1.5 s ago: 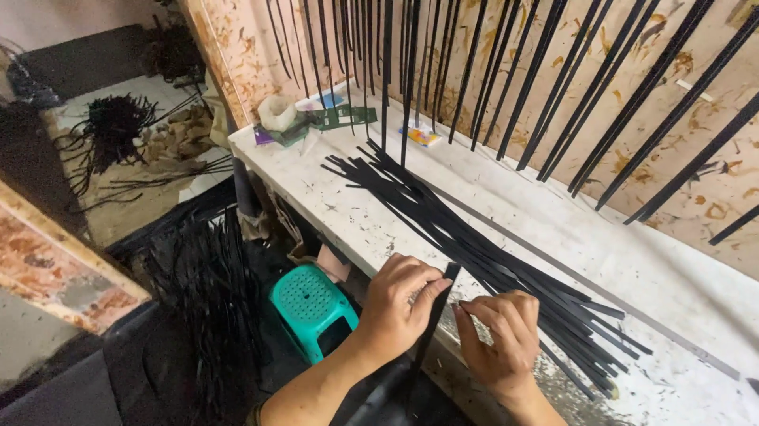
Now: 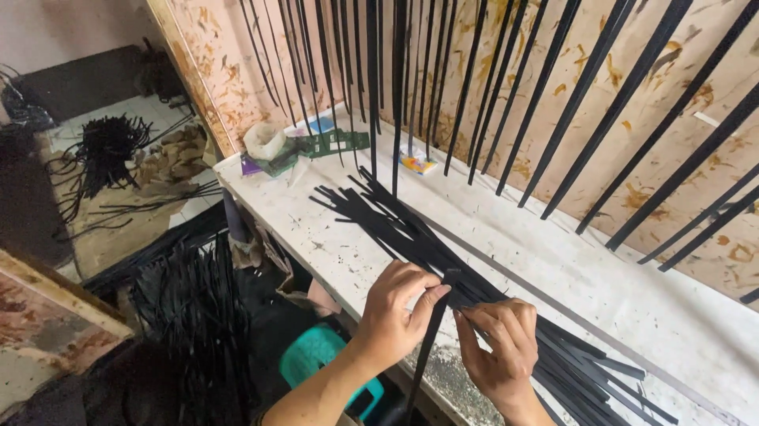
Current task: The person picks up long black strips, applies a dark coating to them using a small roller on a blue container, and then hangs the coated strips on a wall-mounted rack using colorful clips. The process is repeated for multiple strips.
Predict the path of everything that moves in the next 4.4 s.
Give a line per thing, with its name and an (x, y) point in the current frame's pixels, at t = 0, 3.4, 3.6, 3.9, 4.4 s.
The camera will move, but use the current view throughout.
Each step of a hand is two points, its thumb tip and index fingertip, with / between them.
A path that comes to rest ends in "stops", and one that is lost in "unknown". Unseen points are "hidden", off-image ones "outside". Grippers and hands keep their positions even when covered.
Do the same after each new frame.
long black strip: (423, 353) (293, 261) (332, 336) outside outside
right hand: (457, 313)/(465, 317) outside outside outside outside

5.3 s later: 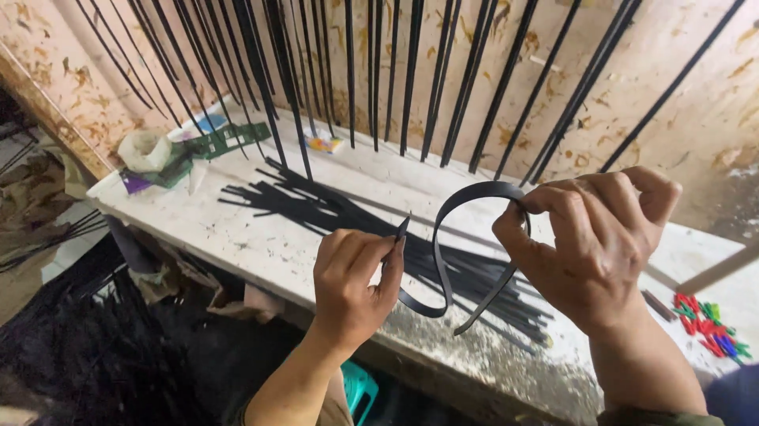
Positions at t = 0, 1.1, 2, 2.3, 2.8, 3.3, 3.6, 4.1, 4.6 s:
long black strip: (440, 260) outside outside outside outside outside outside outside outside
left hand: (400, 245)/(397, 247) outside outside outside outside outside outside outside outside
right hand: (522, 189)/(536, 206) outside (401, 52)/(404, 53) (385, 87)/(393, 87) outside outside outside outside outside

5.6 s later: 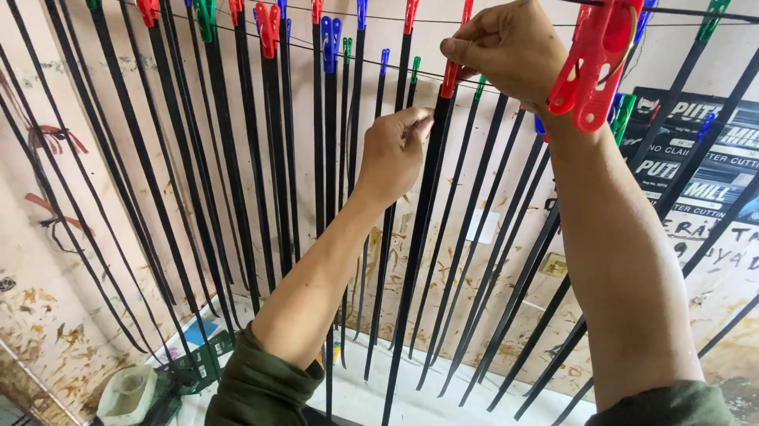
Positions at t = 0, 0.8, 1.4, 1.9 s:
long black strip: (412, 263) (390, 254) stops
small red clip: (449, 73) (419, 69) (417, 64) hidden
left hand: (429, 126)/(436, 110) (396, 149)/(401, 123) (392, 158)/(388, 126) (433, 390)/(434, 368)
right hand: (442, 48)/(449, 51) (413, 45)/(418, 49) (428, 44)/(446, 41) (455, 366)/(460, 381)

